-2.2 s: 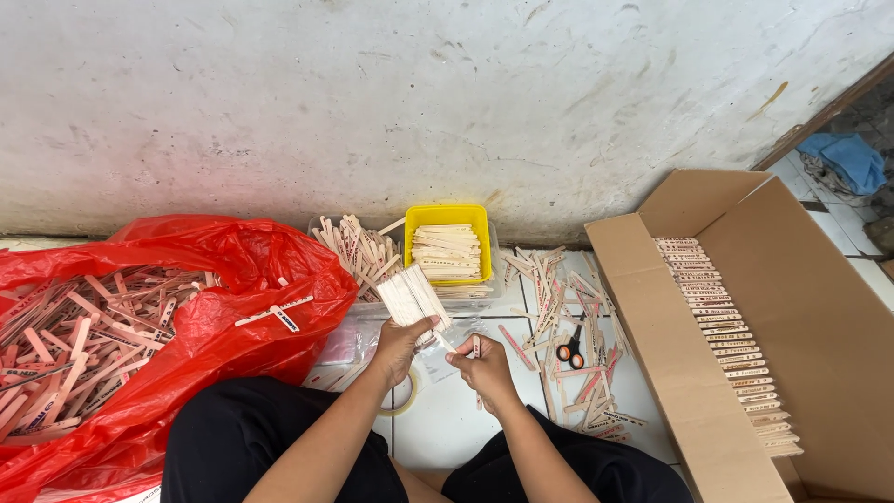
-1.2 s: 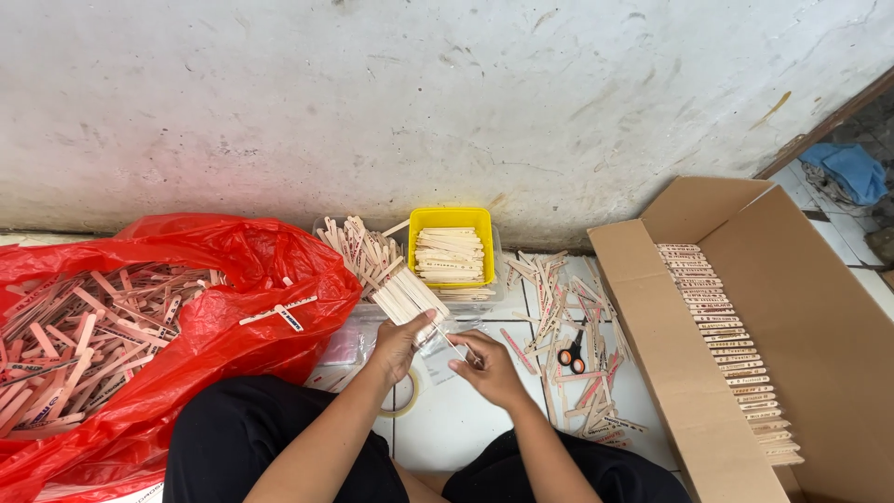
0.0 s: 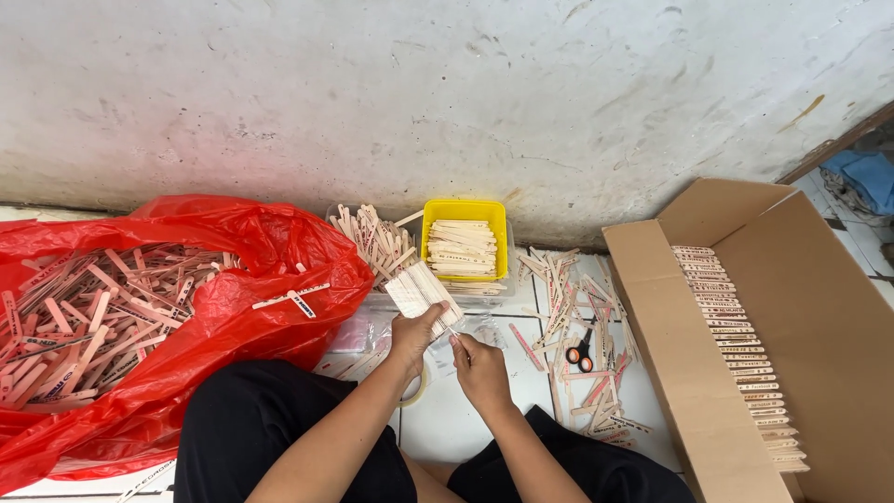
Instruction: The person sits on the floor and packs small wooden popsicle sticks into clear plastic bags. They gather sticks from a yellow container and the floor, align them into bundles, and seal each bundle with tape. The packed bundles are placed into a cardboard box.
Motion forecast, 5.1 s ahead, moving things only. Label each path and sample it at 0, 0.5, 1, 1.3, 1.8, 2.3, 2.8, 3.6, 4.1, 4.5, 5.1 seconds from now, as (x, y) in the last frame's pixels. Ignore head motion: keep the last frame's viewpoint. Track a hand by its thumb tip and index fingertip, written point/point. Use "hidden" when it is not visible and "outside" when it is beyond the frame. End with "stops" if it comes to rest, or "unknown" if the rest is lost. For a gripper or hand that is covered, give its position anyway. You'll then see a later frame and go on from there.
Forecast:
clear plastic bag of popsicle sticks: (423, 298) (426, 296) (431, 293) (432, 295) (428, 292) (431, 293) (411, 285) (451, 310) (455, 316) (459, 343) (468, 317)
small bunch of wooden sticks: (465, 355) (461, 357) (465, 349) (462, 351) (460, 351) (460, 349) (470, 349) hidden hidden hidden (487, 369)
left hand: (447, 304)/(440, 300) (448, 307)/(442, 303) (454, 306)/(447, 298) (457, 312)/(445, 300) (457, 307)/(439, 297) (462, 312)/(447, 300) (440, 294)/(424, 289) (473, 330)/(471, 322) (456, 301)/(450, 305) (461, 322)/(453, 311) (461, 276)/(466, 274)
right hand: (453, 341)/(456, 358) (452, 347)/(457, 362) (460, 344)/(462, 352) (457, 345)/(458, 356) (454, 339)/(455, 358) (460, 339)/(459, 351) (464, 341)/(459, 341) (462, 351)/(459, 357) (468, 344)/(471, 326) (461, 363)/(486, 334) (462, 340)/(474, 328)

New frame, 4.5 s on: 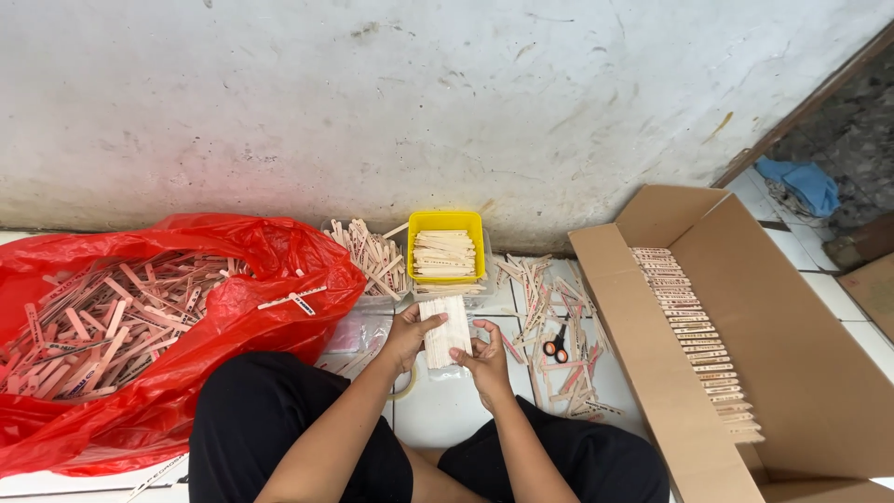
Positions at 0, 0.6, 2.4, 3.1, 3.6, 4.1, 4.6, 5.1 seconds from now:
clear plastic bag of popsicle sticks: (446, 333) (452, 307) (456, 354) (406, 349) (398, 356) (393, 355) (392, 359) (390, 362)
orange and black scissors: (556, 345) (556, 345) (556, 345) (556, 345) (556, 345) (556, 345) (544, 341) (540, 334)
loose pile of pink and printed sticks: (560, 341) (560, 341) (560, 341) (560, 341) (560, 341) (553, 326) (550, 325) (544, 322)
left hand: (447, 314)/(439, 306) (445, 272)/(449, 271) (449, 332)/(461, 330) (387, 337)/(390, 340) (403, 341)/(397, 340) (400, 339)/(393, 334) (400, 347)/(392, 339) (400, 347)/(386, 340)
right hand: (448, 349)/(470, 323) (448, 327)/(458, 316) (566, 485)/(576, 483) (419, 359)/(420, 356) (415, 365)/(410, 361) (540, 406)/(594, 370) (535, 396)/(547, 367) (529, 371)/(534, 357)

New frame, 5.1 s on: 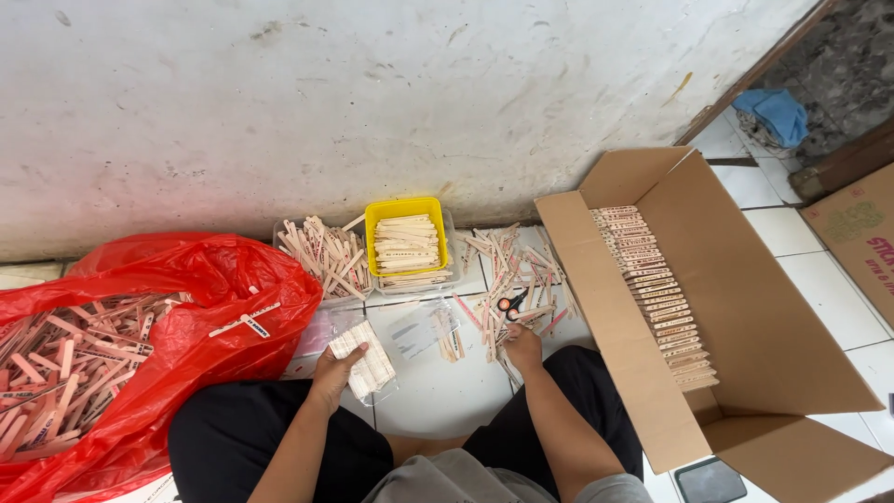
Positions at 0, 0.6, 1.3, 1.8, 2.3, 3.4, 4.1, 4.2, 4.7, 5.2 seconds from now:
clear plastic bag of popsicle sticks: (363, 359) (371, 355) (376, 328) (374, 317) (367, 316) (367, 312) (359, 322) (356, 324) (354, 328) (349, 328)
few printed wooden sticks: hidden hidden (511, 300) (490, 298) (463, 310) (434, 324) (413, 344) (407, 348) (402, 355) (395, 360)
left hand: (370, 345)/(358, 337) (374, 350)/(365, 338) (380, 320)/(366, 309) (384, 313)/(367, 301) (378, 320)/(353, 302) (379, 304)/(372, 299) (370, 313)/(364, 308) (367, 314)/(361, 309) (362, 317)/(356, 312) (360, 317)/(349, 315)
right hand: (503, 340)/(507, 326) (491, 332)/(506, 317) (503, 309)/(500, 302) (485, 303)/(478, 310) (461, 313)/(460, 319) (434, 330)/(434, 327) (415, 350)/(413, 349) (411, 353)/(409, 353) (412, 362)/(403, 344) (409, 362)/(399, 347)

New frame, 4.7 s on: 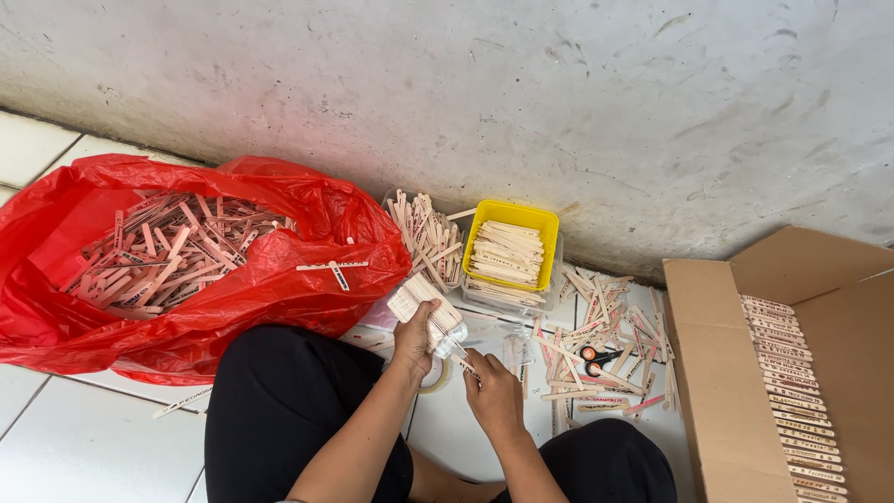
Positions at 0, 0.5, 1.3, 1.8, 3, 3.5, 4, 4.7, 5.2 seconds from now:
few printed wooden sticks: (462, 361) (454, 362) (449, 357) (444, 361) (448, 370) (447, 367) (450, 364) (448, 364) (457, 360)
left hand: (438, 302)/(432, 296) (436, 301)/(424, 296) (446, 306)/(435, 296) (437, 303)/(428, 300) (461, 315)/(451, 308) (455, 310)/(447, 305) (458, 311)/(450, 306) (458, 311)/(453, 306) (444, 306)/(434, 301)

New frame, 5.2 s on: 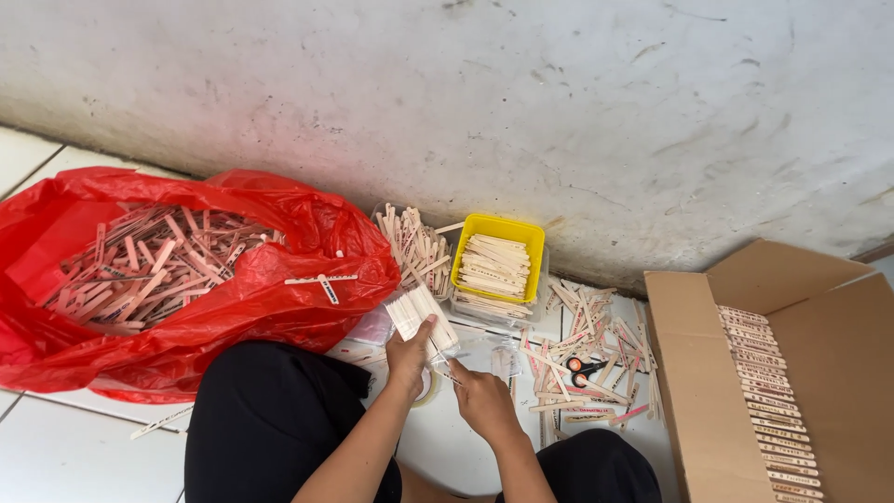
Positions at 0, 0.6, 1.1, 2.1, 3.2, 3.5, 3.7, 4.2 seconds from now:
clear plastic bag of popsicle sticks: (422, 320) (394, 307) (415, 313) (431, 318) (412, 324) (417, 324) (426, 325) (427, 322)
few printed wooden sticks: (446, 372) (449, 386) (558, 355) (462, 358) (435, 360) (440, 360) (446, 361) (447, 354)
left hand: (433, 317)/(423, 313) (407, 304)/(395, 303) (424, 310)/(422, 306) (450, 332)/(439, 318) (434, 329)/(428, 325) (440, 332)/(433, 331) (448, 333)/(437, 325) (434, 317)/(433, 317)
right hand: (464, 386)/(450, 362) (460, 400)/(448, 379) (559, 346)/(565, 344) (464, 366)/(460, 361) (444, 379)/(441, 368) (445, 377)/(446, 362) (454, 382)/(453, 364) (455, 373)/(454, 350)

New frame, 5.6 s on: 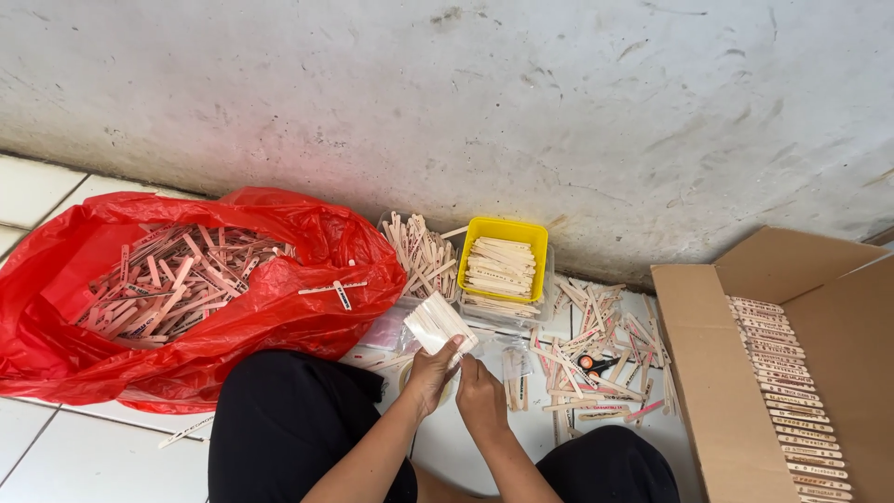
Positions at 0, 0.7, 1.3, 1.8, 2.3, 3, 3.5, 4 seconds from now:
clear plastic bag of popsicle sticks: (440, 328) (441, 325) (441, 338) (449, 346) (443, 346) (447, 350) (446, 339) (451, 343)
right hand: (470, 366)/(465, 361) (467, 367)/(466, 365) (460, 373)/(464, 382) (463, 379)/(454, 384) (455, 373)/(485, 390) (447, 373)/(459, 373) (466, 362)/(489, 332) (472, 361)/(471, 358)

